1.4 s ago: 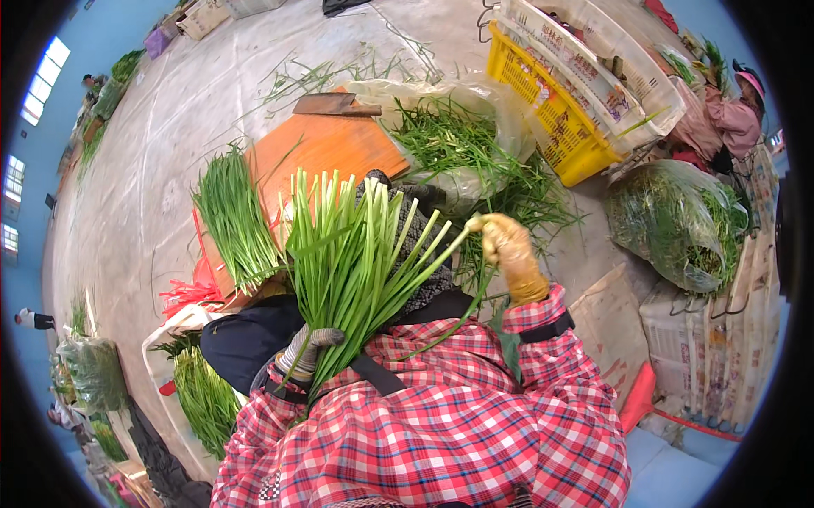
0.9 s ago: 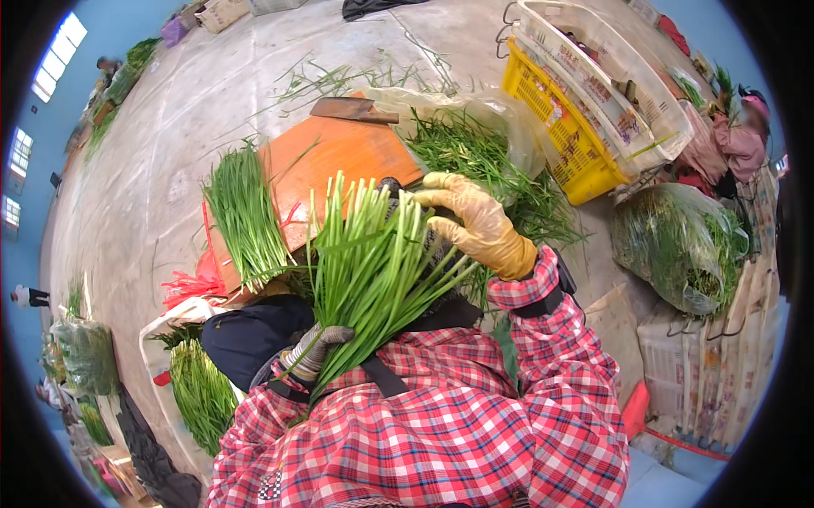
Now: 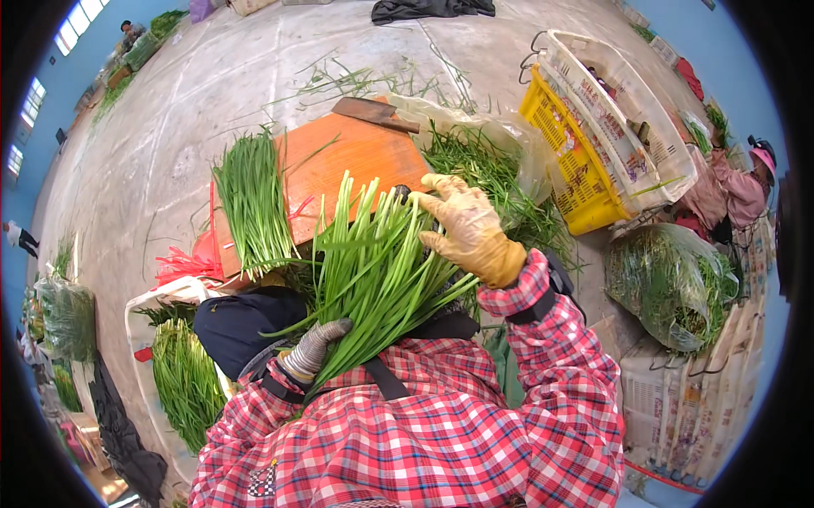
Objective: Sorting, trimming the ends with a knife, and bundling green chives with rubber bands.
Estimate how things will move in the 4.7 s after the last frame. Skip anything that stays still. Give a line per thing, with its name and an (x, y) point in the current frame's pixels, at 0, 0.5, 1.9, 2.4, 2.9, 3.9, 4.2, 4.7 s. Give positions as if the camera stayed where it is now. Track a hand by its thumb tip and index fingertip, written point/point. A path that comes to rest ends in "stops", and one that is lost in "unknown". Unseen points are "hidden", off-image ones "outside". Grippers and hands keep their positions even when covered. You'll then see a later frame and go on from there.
bunch of green chives: (375, 273) (375, 274) (383, 283) (386, 280) (391, 280) (383, 278) (390, 280) (381, 285)
left hand: (345, 324)/(364, 314) (346, 336)/(352, 306) (344, 338)/(356, 320) (350, 343)/(354, 333) (359, 350)/(360, 335) (350, 343)/(352, 328) (353, 346)/(356, 330) (343, 333)/(350, 316)
right hand: (430, 229)/(422, 196) (456, 195)/(450, 191) (554, 145)/(557, 139) (428, 232)/(414, 216) (442, 213)/(423, 188) (476, 250)/(469, 237) (473, 243)/(466, 214) (454, 237)/(446, 229)

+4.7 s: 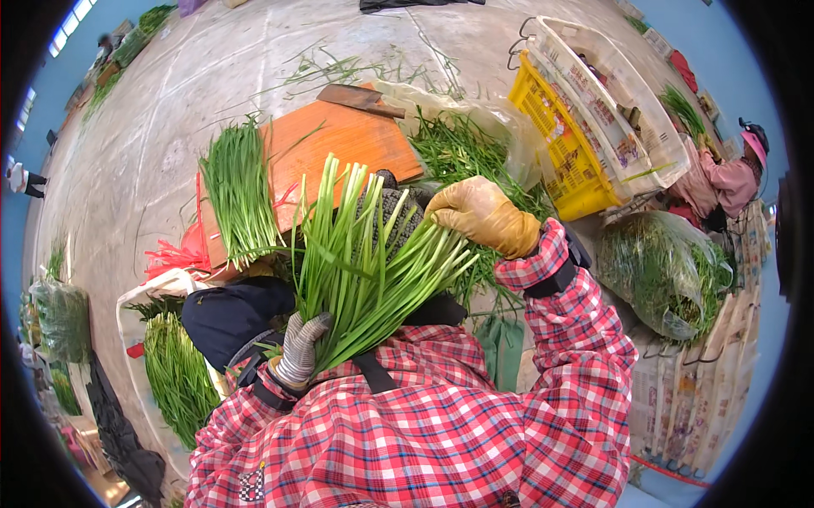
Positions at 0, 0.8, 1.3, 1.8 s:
left hand: (327, 321)/(334, 303) (325, 318)/(335, 304) (305, 302)/(329, 292) (321, 317)/(333, 296)
right hand: (438, 220)/(430, 212) (425, 208)/(427, 205) (559, 115)/(557, 105) (453, 166)/(447, 157)

